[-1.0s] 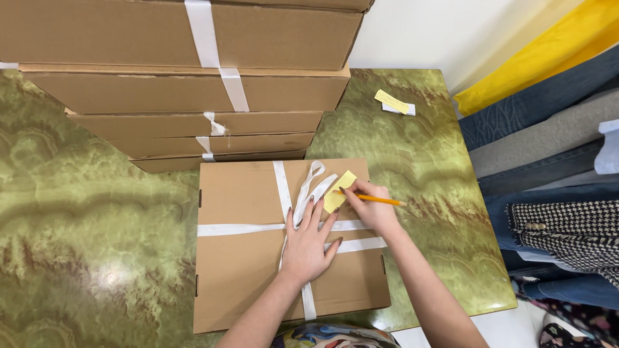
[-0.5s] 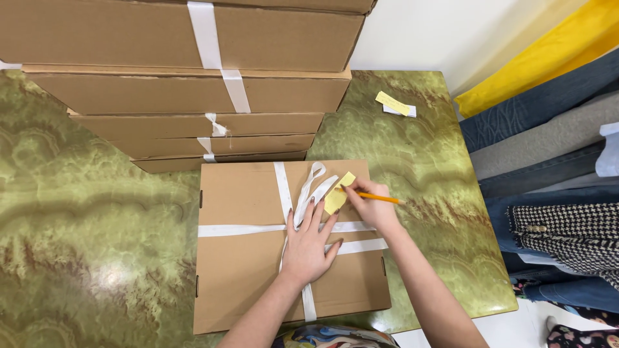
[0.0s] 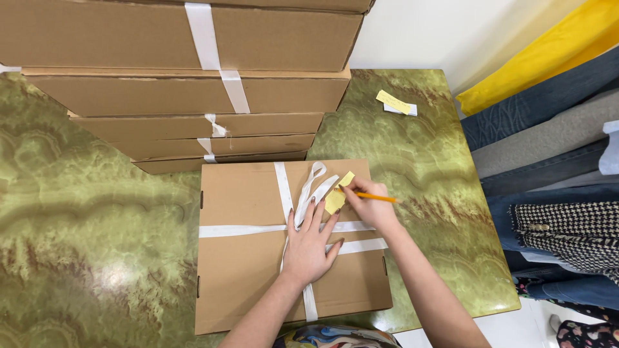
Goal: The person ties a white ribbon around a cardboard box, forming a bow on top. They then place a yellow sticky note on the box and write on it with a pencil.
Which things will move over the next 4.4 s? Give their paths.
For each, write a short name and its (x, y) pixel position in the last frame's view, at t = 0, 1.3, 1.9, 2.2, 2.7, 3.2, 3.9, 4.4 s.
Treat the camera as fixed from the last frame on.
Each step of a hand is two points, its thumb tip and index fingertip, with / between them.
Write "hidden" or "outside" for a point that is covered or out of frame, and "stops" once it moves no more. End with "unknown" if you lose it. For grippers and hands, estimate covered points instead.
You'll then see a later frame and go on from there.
yellow pencil: (368, 196) (375, 196) (367, 210) (374, 196) (378, 195) (373, 198) (383, 188) (387, 185)
right hand: (344, 191)/(345, 195) (351, 190)/(352, 193) (339, 203)/(341, 207) (349, 190)/(351, 193) (351, 186)/(352, 191) (349, 191)/(350, 193) (355, 182)/(355, 186) (360, 175)/(364, 185)

